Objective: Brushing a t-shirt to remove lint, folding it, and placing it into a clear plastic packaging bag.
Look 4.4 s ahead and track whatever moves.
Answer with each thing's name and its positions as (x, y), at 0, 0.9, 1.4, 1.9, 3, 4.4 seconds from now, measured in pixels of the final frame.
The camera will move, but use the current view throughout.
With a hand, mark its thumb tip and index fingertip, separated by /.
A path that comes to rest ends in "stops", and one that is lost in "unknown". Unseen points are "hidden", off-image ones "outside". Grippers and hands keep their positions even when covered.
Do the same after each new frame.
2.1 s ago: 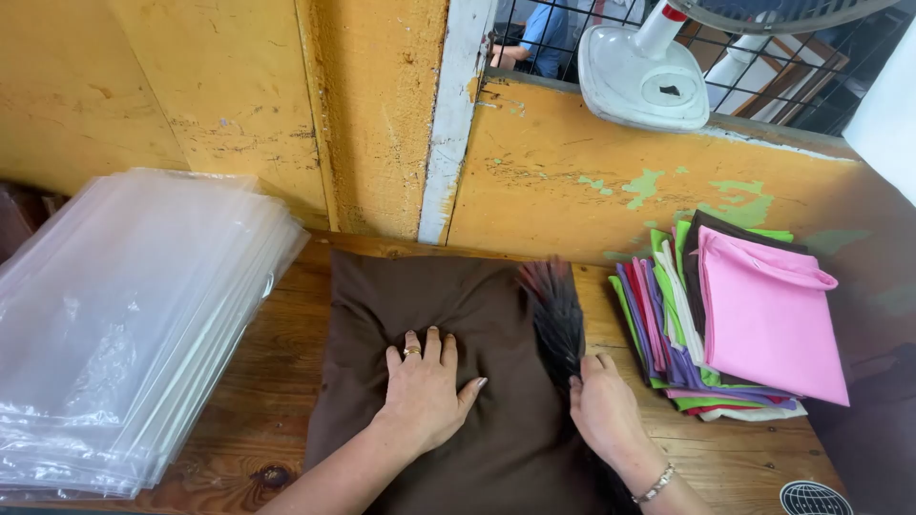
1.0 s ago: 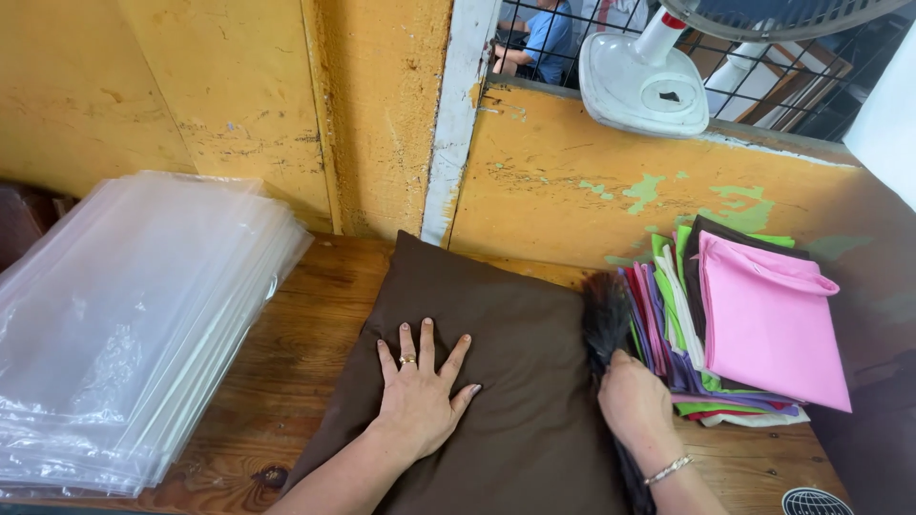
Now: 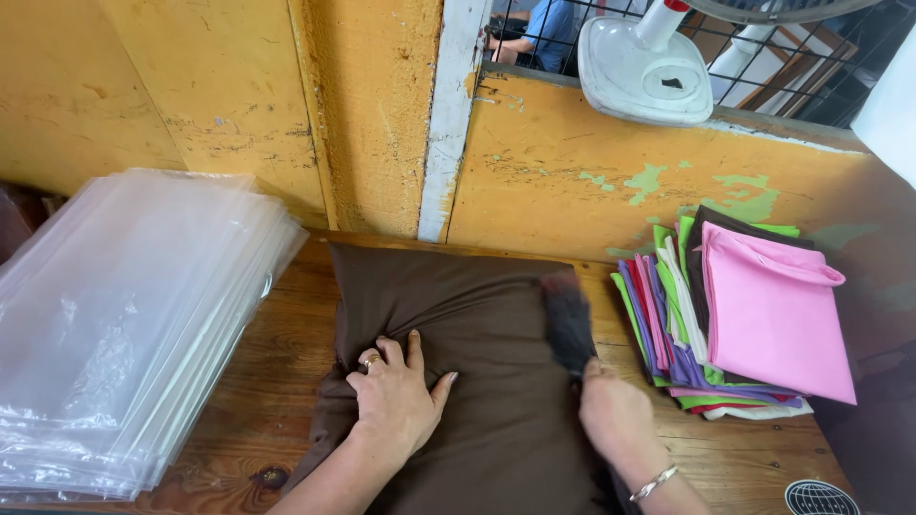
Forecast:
brown cushion: (451, 393) (477, 392) (468, 389) (471, 368) (485, 378) (490, 379)
dark feather duster: (587, 389) (465, 382) (619, 381) (560, 291) (523, 357) (601, 359)
left hand: (452, 374)/(409, 334) (458, 384)/(433, 352) (463, 377)/(436, 332) (494, 427)/(459, 380) (480, 401)/(457, 349) (465, 407)/(462, 362)
right hand: (601, 388)/(596, 366) (493, 387)/(475, 361) (608, 359)/(607, 359) (569, 302)/(558, 285) (537, 371)/(513, 343) (603, 347)/(601, 332)

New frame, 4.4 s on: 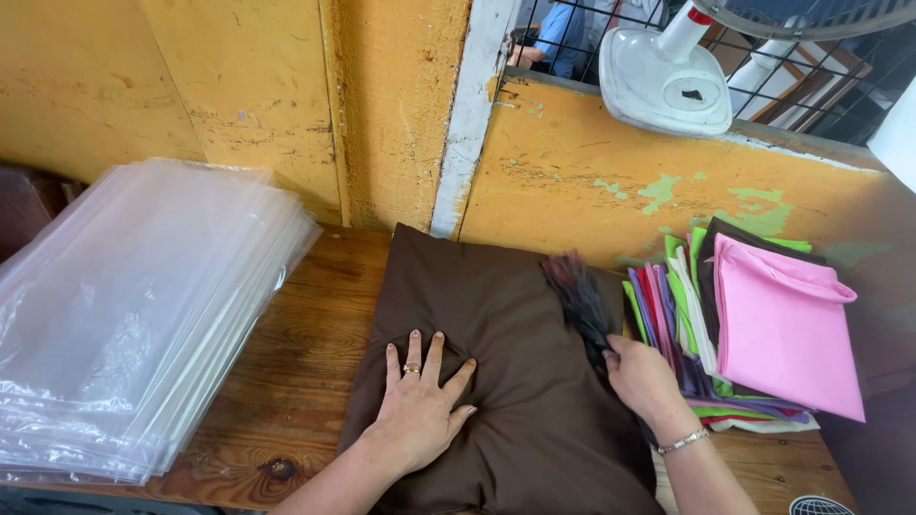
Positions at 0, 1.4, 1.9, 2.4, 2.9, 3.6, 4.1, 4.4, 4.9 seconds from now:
brown cushion: (498, 379) (475, 392) (476, 391) (478, 390) (475, 391) (478, 390) (473, 391) (474, 392) (471, 351)
dark feather duster: (608, 365) (617, 333) (541, 316) (532, 306) (511, 307) (637, 362) (630, 363) (602, 385) (607, 312)
left hand: (473, 406)/(471, 362) (523, 451)/(514, 387) (524, 452)/(516, 388) (523, 452)/(517, 387) (523, 451)/(516, 387) (524, 438)/(510, 378) (522, 422)/(504, 364) (520, 408)/(491, 350) (517, 428)/(495, 367)
right hand: (610, 353)/(608, 338) (619, 328)/(604, 304) (542, 321)/(538, 328) (531, 313)/(519, 306) (516, 318)/(507, 314) (644, 361)/(636, 362) (629, 358)/(629, 338) (582, 392)/(600, 372) (571, 308)/(605, 286)

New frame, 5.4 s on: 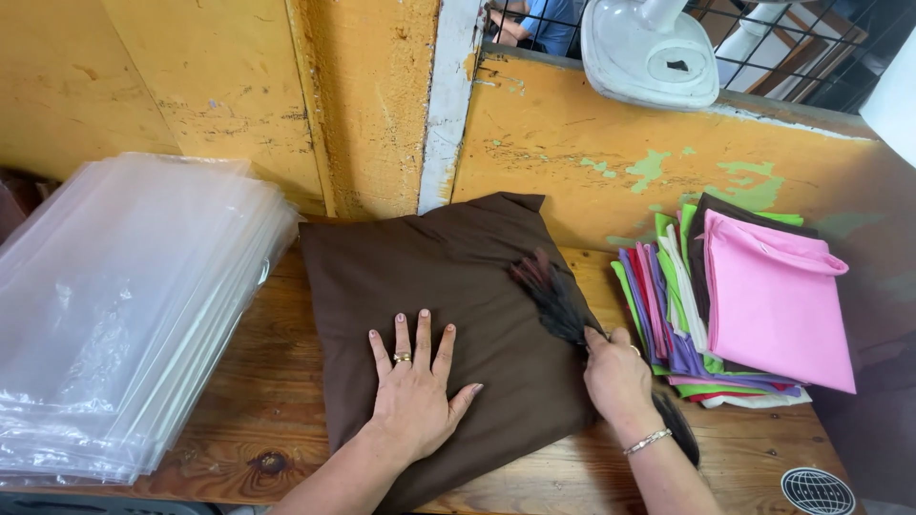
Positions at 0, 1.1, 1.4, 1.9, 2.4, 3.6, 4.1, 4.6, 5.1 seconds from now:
brown cushion: (447, 340) (441, 377) (444, 376) (451, 368) (459, 361) (470, 363) (460, 362) (458, 366) (464, 359)
dark feather duster: (598, 346) (623, 371) (629, 364) stops
left hand: (479, 383)/(450, 326) (441, 397)/(421, 340) (454, 329)/(418, 281) (450, 318)/(430, 279) (435, 298)/(399, 263) (452, 301)/(435, 287) (430, 283)/(412, 253) (459, 321)/(441, 265) (429, 290)/(412, 290)
right hand: (596, 353)/(587, 330) (626, 352)/(635, 327) (554, 342)/(561, 311) (511, 324)/(533, 292) (515, 310)/(537, 296) (521, 305)/(534, 268) (527, 325)/(561, 285) (499, 364)/(489, 330) (501, 468)/(479, 391)

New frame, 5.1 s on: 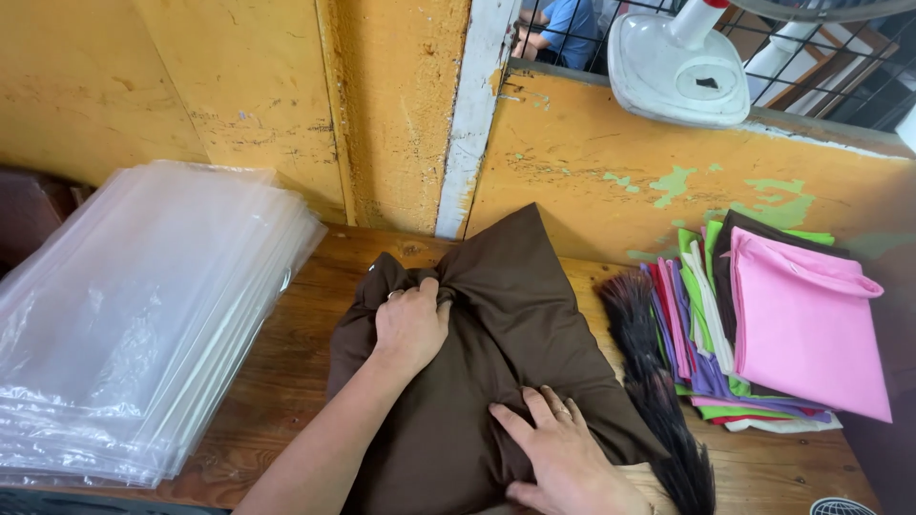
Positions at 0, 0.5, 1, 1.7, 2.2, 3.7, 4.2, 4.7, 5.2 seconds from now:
left hand: (446, 304)/(429, 303) (453, 352)/(424, 342) (470, 341)/(462, 297) (479, 345)/(472, 330) (486, 348)/(485, 307) (479, 343)/(453, 293) (480, 342)/(467, 300) (490, 347)/(476, 296) (486, 344)/(473, 284)
right hand: (515, 489)/(494, 408) (649, 363)/(625, 327) (500, 396)/(490, 349) (541, 324)/(566, 305) (511, 331)/(525, 296) (493, 353)/(491, 331) (524, 326)/(529, 304) (538, 324)/(549, 295) (546, 297)/(558, 278)

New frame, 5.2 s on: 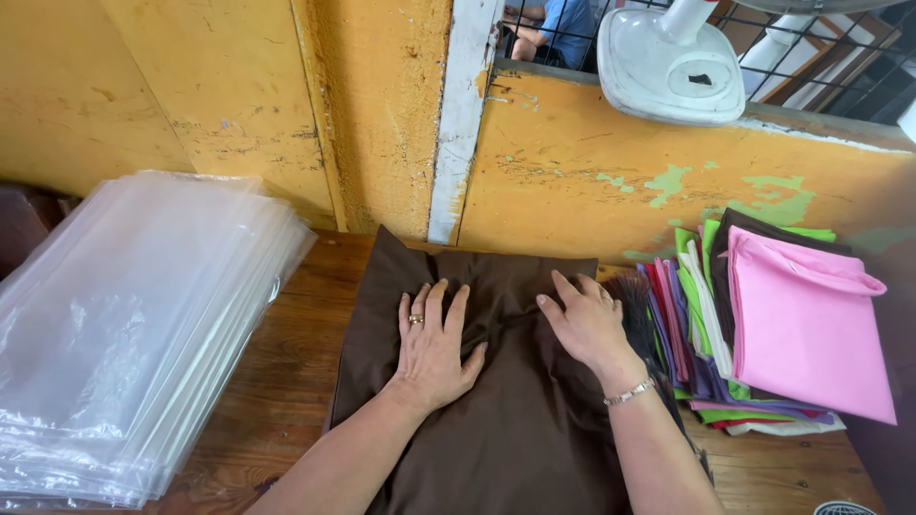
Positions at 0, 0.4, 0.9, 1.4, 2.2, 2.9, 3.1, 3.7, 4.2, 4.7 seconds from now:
left hand: (482, 347)/(467, 287) (483, 329)/(464, 292) (485, 333)/(470, 311) (481, 326)/(452, 278) (490, 337)/(470, 294) (491, 341)/(473, 305) (488, 339)/(472, 301) (498, 349)/(491, 305) (498, 360)/(499, 322) (500, 354)/(492, 316)
right hand: (542, 297)/(554, 276) (487, 341)/(483, 302) (520, 314)/(526, 290) (486, 308)/(487, 279) (479, 338)/(483, 345) (498, 343)/(497, 344) (505, 361)/(488, 361) (547, 405)/(555, 369) (552, 346)/(558, 331) (544, 365)/(523, 324)

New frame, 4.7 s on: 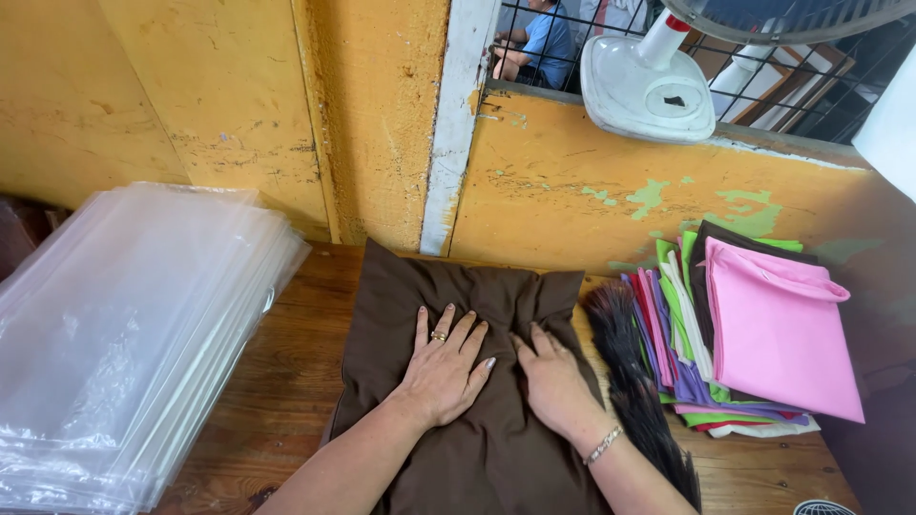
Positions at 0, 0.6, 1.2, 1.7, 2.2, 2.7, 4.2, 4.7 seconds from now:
brown cushion: (465, 393) (464, 399) (470, 345) (451, 370) (468, 376) stops
dark feather duster: (633, 392) (633, 392) (638, 392) (642, 392) (475, 381) (570, 357) (512, 403) (487, 413)
left hand: (492, 361)/(484, 324) (481, 357)/(465, 318) (426, 311)/(421, 310) (475, 372)/(445, 324) (476, 405)/(474, 355) (489, 374)/(459, 318) (467, 373)/(444, 319) (476, 373)/(449, 342)
right hand: (534, 372)/(513, 333) (556, 399)/(582, 389) (547, 277)/(555, 246) (644, 410)/(651, 401) (494, 408)/(474, 364) (574, 366)/(575, 327) (536, 431)/(521, 384) (526, 444)/(515, 392)

